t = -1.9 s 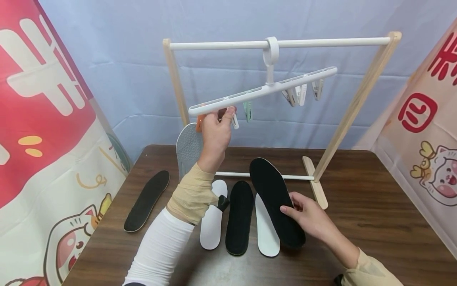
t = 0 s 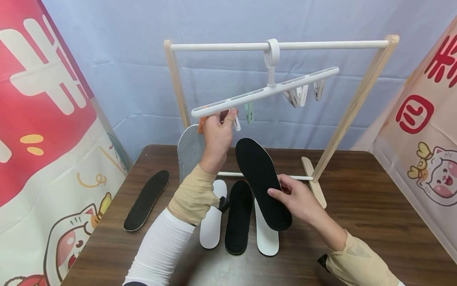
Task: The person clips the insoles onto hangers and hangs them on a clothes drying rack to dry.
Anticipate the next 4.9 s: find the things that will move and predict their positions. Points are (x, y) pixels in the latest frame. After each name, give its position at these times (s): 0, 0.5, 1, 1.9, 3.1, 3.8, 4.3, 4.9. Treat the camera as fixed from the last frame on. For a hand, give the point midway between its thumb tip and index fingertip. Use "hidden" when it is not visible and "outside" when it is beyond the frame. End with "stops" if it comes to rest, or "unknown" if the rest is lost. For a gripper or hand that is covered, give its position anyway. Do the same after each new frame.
black insole: (264, 184) (261, 181) (259, 179) (258, 174) (255, 171) (253, 172) (249, 169) (247, 165)
right hand: (274, 188) (272, 186) (270, 184) (268, 180) (264, 176) (262, 177) (262, 178) (266, 181)

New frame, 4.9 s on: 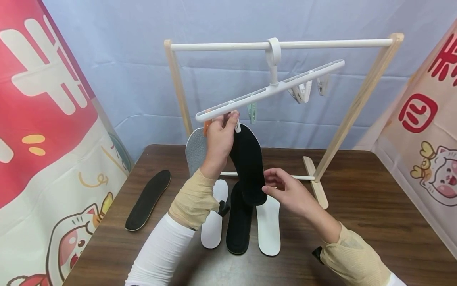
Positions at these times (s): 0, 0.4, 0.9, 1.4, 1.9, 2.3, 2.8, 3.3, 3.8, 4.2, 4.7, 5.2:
black insole: (249, 165) (249, 163) (247, 157) (245, 156) (244, 155) (234, 150) stops
white textured insole: (268, 221) (268, 221) (268, 221) (268, 221) (268, 221) (268, 221) (268, 221) (268, 221) (268, 221) (267, 218) (271, 214) (274, 211)
left hand: (242, 112) (242, 112) (238, 114) (237, 124) (236, 135) (234, 148) (232, 160) (237, 165) (241, 166) (243, 166) (247, 159) (249, 149)
right hand: (268, 181) (271, 184) (276, 186) (280, 190) (282, 198) (285, 204) (285, 214) (285, 221) (282, 226) (283, 225) (290, 217) (289, 209)

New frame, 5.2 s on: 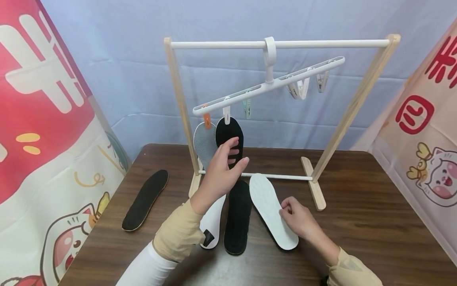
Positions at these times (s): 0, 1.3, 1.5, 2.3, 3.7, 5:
white textured insole: (272, 212) (276, 205) (276, 206) (278, 203) (278, 200) (277, 190)
left hand: (247, 149) (255, 119) (253, 115) (255, 103) (258, 102) (259, 102)
right hand: (287, 209) (287, 205) (287, 205) (289, 204) (290, 203) (289, 192)

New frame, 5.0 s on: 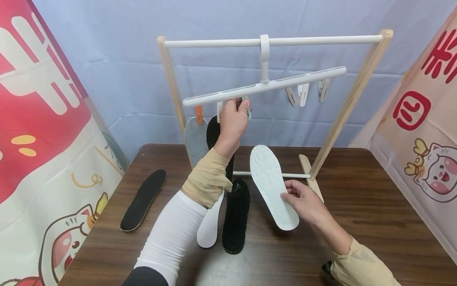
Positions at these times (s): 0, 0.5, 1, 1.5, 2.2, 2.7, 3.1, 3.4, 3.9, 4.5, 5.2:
white textured insole: (273, 188) (272, 184) (271, 180) (269, 179) (266, 175) (264, 174) (263, 169) (263, 167) (264, 166) (262, 163) (259, 160)
right hand: (285, 190) (284, 187) (283, 183) (281, 182) (279, 179) (277, 177) (277, 173) (277, 171) (277, 170) (275, 166) (273, 164)

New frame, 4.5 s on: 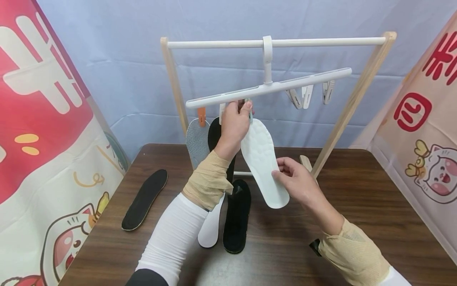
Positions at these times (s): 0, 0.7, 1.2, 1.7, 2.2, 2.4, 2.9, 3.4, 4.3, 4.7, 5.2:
white textured insole: (264, 164) (262, 160) (261, 160) (261, 160) (260, 160) (260, 161) (259, 162) (257, 162) (253, 160) stops
left hand: (256, 102) (255, 103) (255, 102) (255, 102) (255, 102) (255, 102) (255, 103) (257, 103) (253, 127) (250, 142) (251, 153)
right hand: (277, 167) (276, 165) (274, 164) (274, 164) (274, 165) (273, 166) (273, 167) (270, 167) (266, 167) (265, 168) (273, 170)

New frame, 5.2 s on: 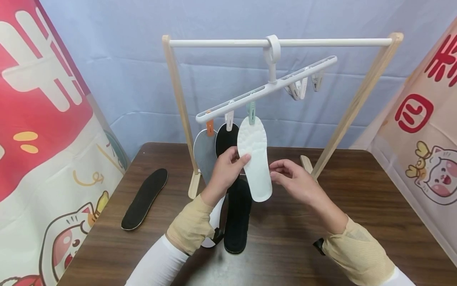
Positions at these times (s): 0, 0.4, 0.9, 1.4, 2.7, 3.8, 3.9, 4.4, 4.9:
white textured insole: (255, 159) (247, 159) (239, 159) (237, 157) (231, 152) (241, 138) stops
left hand: (254, 153) (250, 153) (244, 150) (240, 148) (234, 144) (237, 160) (236, 161) (228, 168) (218, 173)
right hand: (276, 170) (292, 156) (318, 128) (334, 103) (331, 87) (342, 98) (342, 99) (337, 109) (331, 113)

